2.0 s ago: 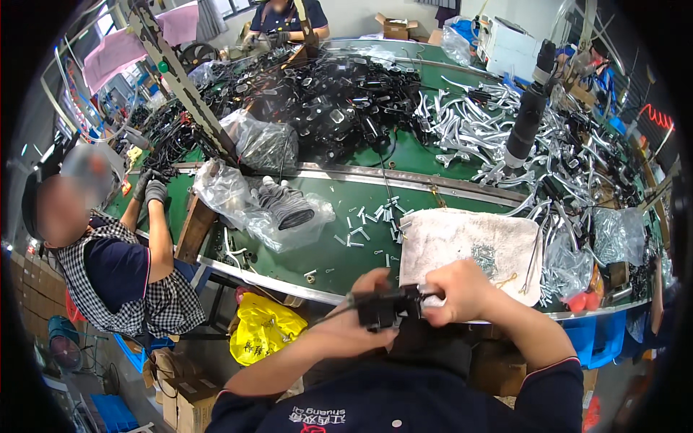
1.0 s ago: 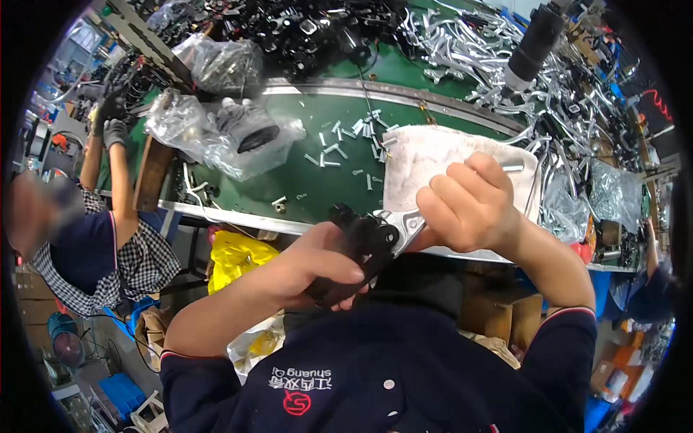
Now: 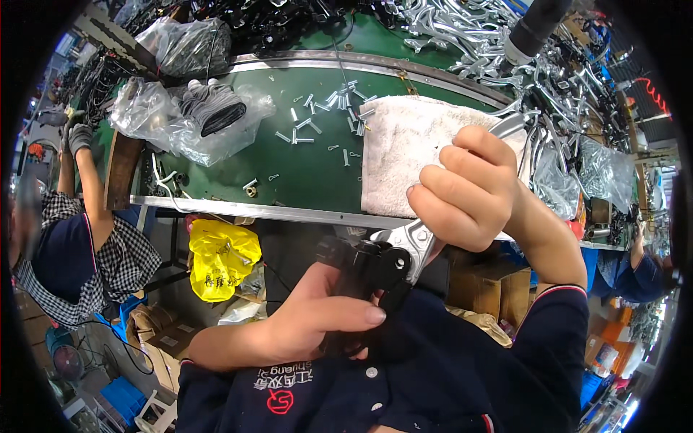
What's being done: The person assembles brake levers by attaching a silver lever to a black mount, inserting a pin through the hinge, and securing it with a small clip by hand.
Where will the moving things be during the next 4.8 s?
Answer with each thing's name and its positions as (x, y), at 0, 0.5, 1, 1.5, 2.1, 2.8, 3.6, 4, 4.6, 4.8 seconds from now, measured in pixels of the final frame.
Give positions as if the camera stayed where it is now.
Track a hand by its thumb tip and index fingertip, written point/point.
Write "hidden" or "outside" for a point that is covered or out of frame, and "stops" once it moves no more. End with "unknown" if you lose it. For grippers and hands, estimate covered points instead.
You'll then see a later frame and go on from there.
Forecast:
black brake mount with silver lever: (381, 271) (389, 272) (389, 267) (407, 307) (402, 300) (396, 303) (415, 317) (423, 314) (428, 310) (428, 304)
left hand: (378, 316)/(383, 285) (396, 312)/(393, 284) (394, 309)/(392, 295) (418, 354)/(409, 332) (414, 341)/(403, 317) (408, 351)/(401, 326) (421, 358)/(416, 340) (422, 366)/(431, 326) (434, 349)/(433, 326) (430, 345)/(422, 326)
right hand: (424, 198)/(419, 189) (448, 207)/(458, 183) (463, 209)/(462, 191) (458, 205)/(476, 187) (452, 212)/(459, 190) (464, 235)/(467, 220) (488, 261)/(490, 247) (488, 265)/(497, 251) (496, 272)/(501, 255) (500, 269)/(497, 250)

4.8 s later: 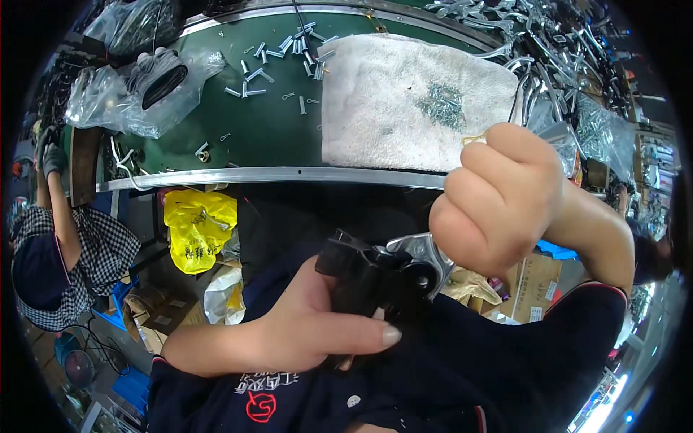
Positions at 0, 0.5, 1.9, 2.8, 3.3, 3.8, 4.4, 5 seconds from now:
black brake mount with silver lever: (394, 281) (401, 285) (341, 349) (289, 165) (220, 185) (241, 178) hidden hidden
left hand: (397, 334)/(387, 307) (403, 341)/(395, 305) (341, 393)/(370, 350) (287, 314)/(294, 232) (189, 200)/(209, 146) (214, 194)/(239, 145) (258, 150)/(278, 130) (240, 161)/(269, 117)
right hand: (489, 237)/(485, 213) (489, 211)/(496, 180) (500, 300)/(482, 290) (330, 195)/(362, 184) (442, 144)/(442, 138) (452, 104)/(447, 96) (427, 98)/(425, 91) (660, 242)/(660, 242)

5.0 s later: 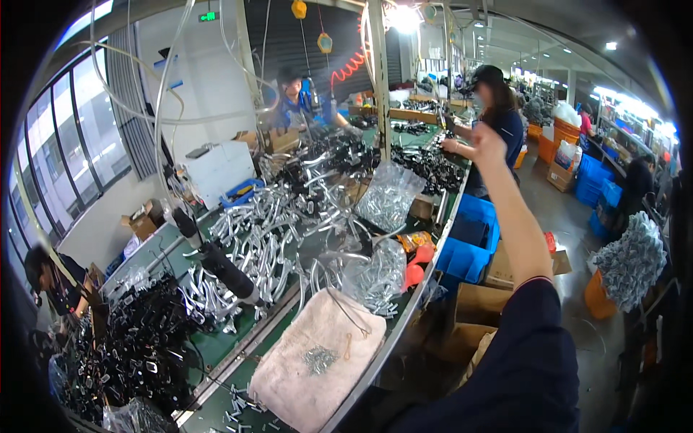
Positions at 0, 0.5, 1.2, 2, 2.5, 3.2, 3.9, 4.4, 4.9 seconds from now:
left hand: outside outside outside/(229, 432) outside outside/(266, 430) outside outside outside outside
right hand: (465, 141)/(465, 141) (356, 318)/(354, 317) (286, 432)/(273, 432) outside outside outside outside outside outside

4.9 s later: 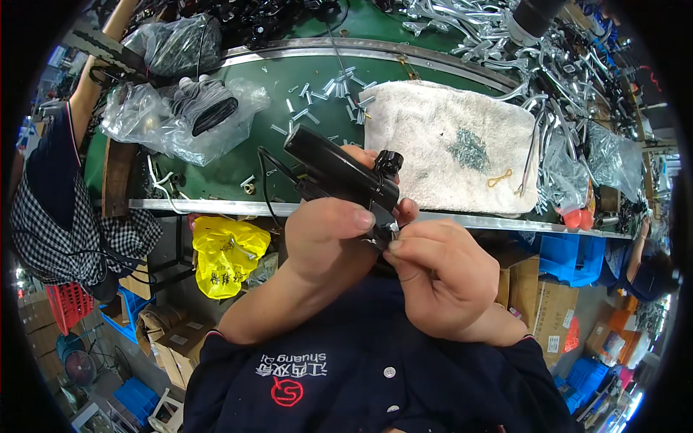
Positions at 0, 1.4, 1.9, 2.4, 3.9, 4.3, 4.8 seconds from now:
black brake mount with silver lever: (361, 189) (372, 199) (385, 203) (396, 182) (435, 169) (420, 177) (403, 180)
small metal clip: (389, 242) (394, 236) (404, 250) hidden (453, 213) (449, 230) (444, 227)
left hand: (349, 224)/(368, 157) (360, 210)/(380, 169) (375, 226)/(393, 175) (389, 196)/(399, 154) (434, 193)/(435, 144) (414, 201)/(421, 151) (394, 209)/(402, 152)
right hand: (390, 250)/(398, 244) (398, 244)/(406, 242) (406, 256)/(416, 252) (416, 238)/(429, 230) (446, 228)/(460, 220) (447, 239)/(462, 233) (449, 237)/(453, 224)

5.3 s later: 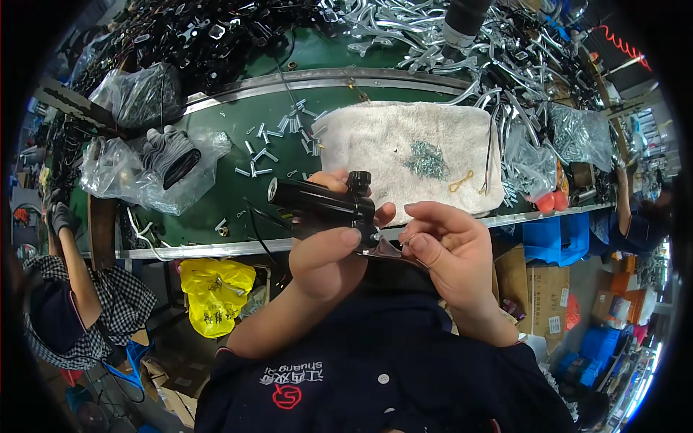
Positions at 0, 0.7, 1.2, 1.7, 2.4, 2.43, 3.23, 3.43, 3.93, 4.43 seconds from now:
black brake mount with silver lever: (344, 212) (330, 219) (329, 223) (328, 227) (332, 230) (333, 231) (327, 225) (395, 211) (612, 64) hidden
black brake mount with silver lever: hidden hidden hidden hidden hidden hidden hidden hidden (517, 90) (495, 83)
small metal clip: (405, 246) (378, 263) (371, 264) (364, 266) (368, 268) (368, 269) hidden hidden hidden hidden
left hand: (340, 239)/(339, 183) (327, 253)/(327, 190) unknown
right hand: (416, 238)/(404, 226) (381, 277)/(386, 270) (376, 277)/(381, 268) (367, 276)/(371, 268) (370, 280)/(372, 269) (370, 279)/(373, 269) (389, 297)/(398, 264) (414, 271)/(417, 274) (608, 70)/(598, 70) (492, 98)/(499, 81)

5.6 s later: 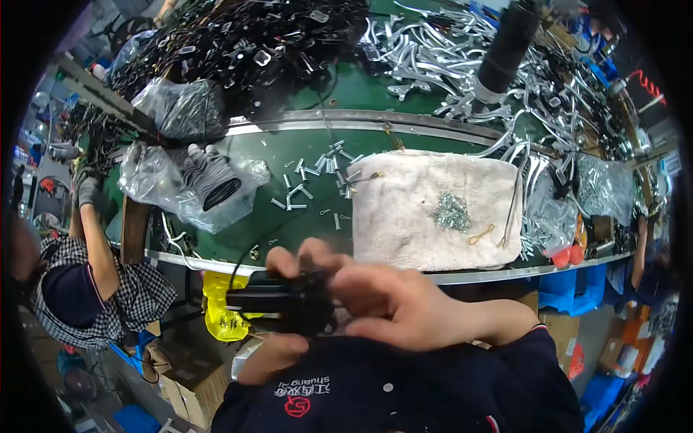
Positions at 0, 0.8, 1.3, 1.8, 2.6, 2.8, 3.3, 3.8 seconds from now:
black brake mount with silver lever: (298, 304) (274, 300) (274, 291) (282, 290) (319, 281) (322, 279) (313, 292) (314, 290)
small metal clip: hidden hidden hidden hidden hidden hidden (458, 182) (449, 230)
left hand: (311, 355)/(293, 267) (280, 328)/(262, 277) (282, 320)/(267, 272) (290, 317)/(276, 269) (318, 308)/(310, 256) (318, 301)/(311, 254) (305, 307)/(301, 259) (311, 305)/(305, 260)
right hand: (352, 329)/(330, 265) (385, 108)/(388, 104) (391, 115)/(394, 113) (371, 105)/(382, 107) (450, 201)/(455, 193) (443, 202)/(447, 201) (459, 190)/(455, 181) (456, 216)/(450, 209)

